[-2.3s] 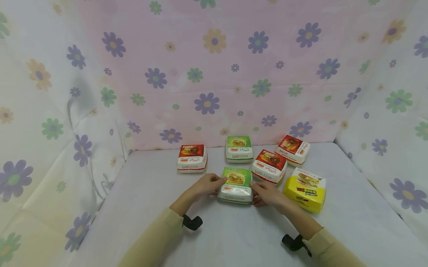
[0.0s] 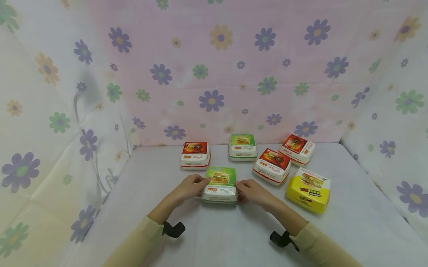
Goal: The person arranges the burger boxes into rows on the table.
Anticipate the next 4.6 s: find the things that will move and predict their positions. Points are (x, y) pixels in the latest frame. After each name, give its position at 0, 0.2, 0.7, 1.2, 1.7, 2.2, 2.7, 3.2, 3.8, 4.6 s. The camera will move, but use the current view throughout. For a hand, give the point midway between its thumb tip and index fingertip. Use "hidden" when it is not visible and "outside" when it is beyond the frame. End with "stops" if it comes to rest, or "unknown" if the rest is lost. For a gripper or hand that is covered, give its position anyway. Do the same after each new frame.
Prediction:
green and white burger box: (220, 185) (215, 186) (201, 188) (188, 192) stops
left hand: (204, 181) (200, 183) (186, 185) (172, 188) (170, 189) (171, 190) (169, 190) (168, 183) (176, 175) (205, 167)
right hand: (229, 186) (224, 188) (210, 190) (198, 194) (197, 197) (197, 197) (198, 197) (206, 197) (222, 193) (241, 188)

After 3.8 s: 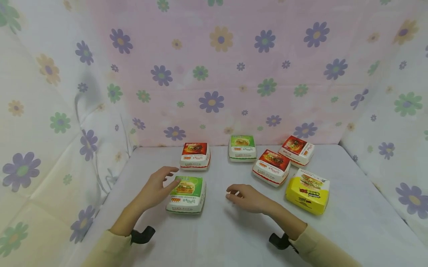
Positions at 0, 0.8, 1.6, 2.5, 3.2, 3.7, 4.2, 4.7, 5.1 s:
left hand: (176, 176) (205, 168) (220, 153) (224, 140) (225, 144) stops
right hand: (222, 194) (241, 189) (249, 172) (255, 140) (252, 137) (247, 142) (247, 143) stops

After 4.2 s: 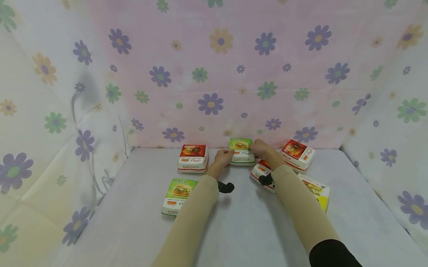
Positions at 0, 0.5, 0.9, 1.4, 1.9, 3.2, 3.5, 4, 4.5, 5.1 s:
green and white burger box: (241, 151) (240, 151) (239, 149) (237, 147) (236, 151) (235, 159) stops
left hand: (226, 151) (226, 150) (225, 149) (222, 147) (222, 152) (221, 159) (221, 159) (217, 155) (217, 151) (228, 158)
right hand: (246, 146) (245, 146) (243, 146) (242, 146) (242, 149) (243, 156) (244, 155) (245, 151) (247, 152) (258, 166)

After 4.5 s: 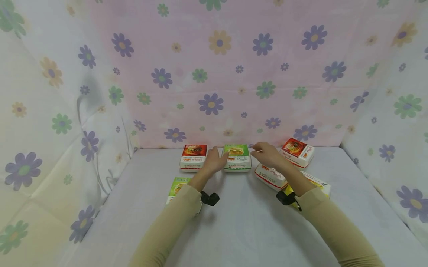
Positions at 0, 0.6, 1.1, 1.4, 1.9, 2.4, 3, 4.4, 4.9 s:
left hand: (218, 150) (228, 156) (241, 167) (248, 172) (253, 172) unknown
right hand: (247, 151) (258, 164) (271, 173) (279, 173) (290, 164) (288, 168) (287, 166) (284, 166) (286, 162)

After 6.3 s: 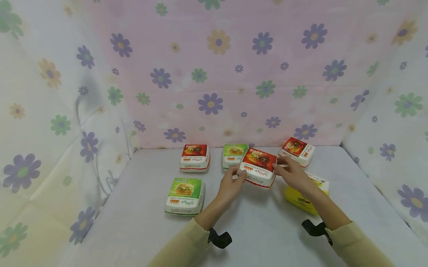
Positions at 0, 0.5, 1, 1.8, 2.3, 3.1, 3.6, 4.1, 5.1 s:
red and white burger box: (258, 167) (252, 176) (248, 184) (246, 191) (245, 191) (241, 193) stops
left hand: (239, 169) (234, 180) (229, 188) (225, 188) (226, 184) (224, 192) (224, 192) (222, 190) (225, 184)
right hand: (269, 162) (263, 169) (257, 175) (258, 183) (256, 190) (252, 190) (252, 190) (253, 189) (261, 190)

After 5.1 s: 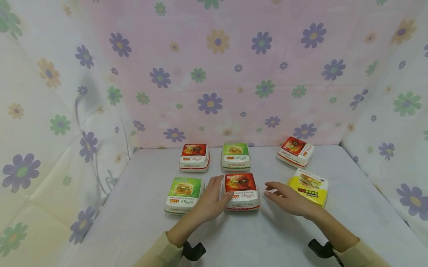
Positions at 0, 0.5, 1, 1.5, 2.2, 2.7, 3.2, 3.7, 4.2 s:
left hand: (224, 184) (230, 181) (244, 173) (260, 166) (271, 158) (273, 154) (275, 152) (279, 152) (280, 153)
right hand: (260, 190) (267, 191) (279, 177) (289, 166) (300, 150) (307, 142) (305, 143) (306, 147) (305, 149)

